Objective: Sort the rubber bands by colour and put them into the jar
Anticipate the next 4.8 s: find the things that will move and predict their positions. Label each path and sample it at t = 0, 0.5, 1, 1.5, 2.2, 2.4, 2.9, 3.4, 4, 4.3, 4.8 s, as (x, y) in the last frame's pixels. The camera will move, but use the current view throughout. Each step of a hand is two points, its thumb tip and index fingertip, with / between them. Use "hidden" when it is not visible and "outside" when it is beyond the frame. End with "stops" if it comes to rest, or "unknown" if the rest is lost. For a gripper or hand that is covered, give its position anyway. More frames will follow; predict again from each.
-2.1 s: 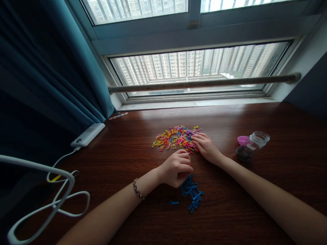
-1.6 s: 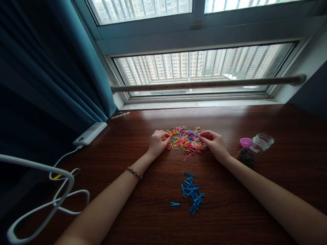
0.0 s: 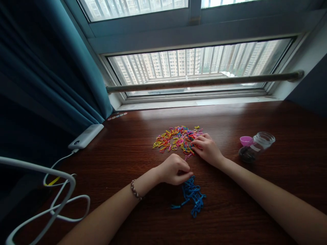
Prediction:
left hand: (190, 174)/(180, 178) (183, 153)/(190, 151) (183, 150)/(185, 149) (182, 149)/(183, 148) (182, 149)/(183, 148) (191, 175)/(191, 174) (184, 152)/(189, 146) (181, 150)/(184, 147) (180, 149)/(182, 151) (178, 143)/(179, 144) (171, 136)/(171, 137)
right hand: (193, 147)/(191, 146) (196, 146)/(195, 145) (193, 149)/(190, 149) (195, 146)/(192, 148) (192, 162)/(188, 160) (195, 149)/(190, 149) (196, 147)/(191, 147) (200, 142)/(196, 141) (200, 142)/(195, 140) (198, 142)/(198, 139) (194, 178)/(188, 177)

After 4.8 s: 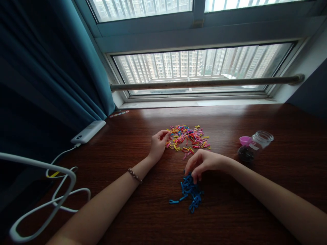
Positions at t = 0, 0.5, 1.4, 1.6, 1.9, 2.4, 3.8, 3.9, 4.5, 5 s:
blue rubber band: hidden hidden hidden hidden hidden hidden (184, 160) (186, 177) hidden hidden
left hand: (171, 133)/(172, 134) (190, 166)/(196, 166) (176, 139)/(178, 138) (174, 137)/(178, 133) (177, 140)/(181, 133) (173, 136)/(175, 133) (169, 133)/(171, 130) (169, 132)/(172, 130) (168, 130)/(170, 133) (191, 171)/(193, 172)
right hand: (192, 173)/(187, 173) (198, 140)/(192, 134) (198, 141)/(193, 141) (197, 142)/(192, 140) (199, 140)/(195, 138) (197, 143)/(193, 142) (189, 162)/(185, 161) (190, 176)/(186, 176) (202, 134)/(199, 135) (201, 137)/(195, 136)

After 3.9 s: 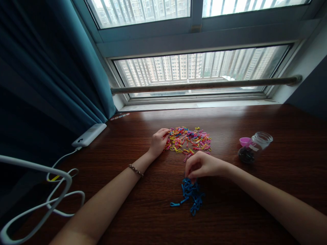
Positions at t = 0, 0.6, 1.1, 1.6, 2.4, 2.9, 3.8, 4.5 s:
left hand: (169, 135)/(172, 132) (169, 133)/(170, 135) (192, 173)/(194, 174) (169, 140)/(172, 140) (171, 138)/(171, 138) (169, 134)/(171, 134) (171, 139)/(172, 139) (169, 141)/(169, 141)
right hand: (190, 177)/(187, 178) (202, 136)/(199, 137) (201, 138)/(195, 137) (200, 139)/(195, 137) (195, 144)/(194, 142) (191, 154)/(189, 154) (204, 137)/(203, 136) (211, 138)/(205, 136)

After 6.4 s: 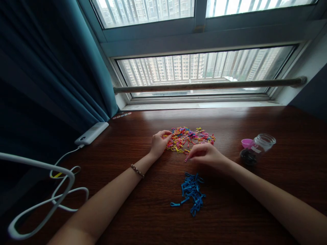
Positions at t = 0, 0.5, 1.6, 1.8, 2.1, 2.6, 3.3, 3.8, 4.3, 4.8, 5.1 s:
blue rubber band: hidden hidden (204, 133) (203, 134) (194, 143) (215, 191) stops
left hand: (172, 135)/(172, 134) (183, 145)/(186, 144) (184, 148)/(187, 149) (183, 148)/(184, 148) (183, 148)/(186, 145) (183, 148)/(183, 149) (197, 184)/(198, 185) (181, 144)/(183, 134) (174, 138)/(176, 135) (171, 137)/(174, 134) (171, 136)/(174, 135)
right hand: (192, 161)/(190, 159) (210, 136)/(208, 133) (206, 134)/(205, 132) (205, 136)/(203, 133) (196, 147)/(194, 143) (193, 150)/(192, 151) (196, 144)/(193, 141) (190, 154)/(184, 147) (191, 149)/(188, 143) (193, 148)/(188, 147) (195, 146)/(189, 145)

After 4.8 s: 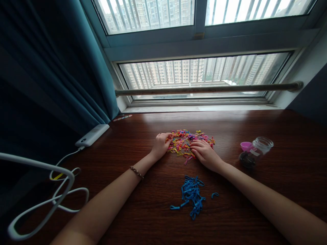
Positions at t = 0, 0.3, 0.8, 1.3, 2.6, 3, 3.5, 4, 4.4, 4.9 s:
blue rubber band: hidden hidden (193, 145) (185, 175) stops
left hand: (172, 140)/(174, 136) (172, 139)/(174, 137) (173, 141)/(173, 142) (171, 139)/(172, 139) (191, 170)/(187, 169) (184, 145)/(186, 136) (174, 136)/(172, 142) (169, 132)/(170, 133) (176, 139)/(179, 136) (176, 139)/(178, 139)
right hand: (193, 150)/(188, 150) (195, 149)/(189, 148) (199, 145)/(193, 149) (195, 150)/(194, 159) (198, 143)/(195, 145) (185, 145)/(185, 136) (190, 139)/(188, 145) (189, 142)/(185, 138) (190, 141)/(187, 140) (195, 136)/(191, 135)

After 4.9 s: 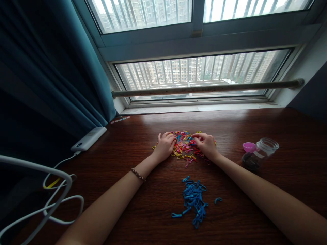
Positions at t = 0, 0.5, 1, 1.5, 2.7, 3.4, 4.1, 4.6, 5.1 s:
blue rubber band: hidden hidden hidden hidden hidden hidden (180, 142) (197, 177) (197, 177)
left hand: (175, 141)/(178, 141) (177, 143)/(181, 139) (173, 140)/(175, 139) (178, 142)/(178, 142) (177, 144)/(182, 141) (173, 138)/(173, 137) (182, 144)/(182, 144) (184, 148)/(188, 148) (177, 144)/(179, 140)
right hand: (196, 137)/(192, 137) (196, 135)/(194, 134) (188, 143)/(188, 145) (192, 138)/(192, 140) (195, 138)/(193, 139) (191, 181)/(186, 180) (197, 139)/(191, 138) (197, 139)/(195, 140) (199, 138)/(196, 138)

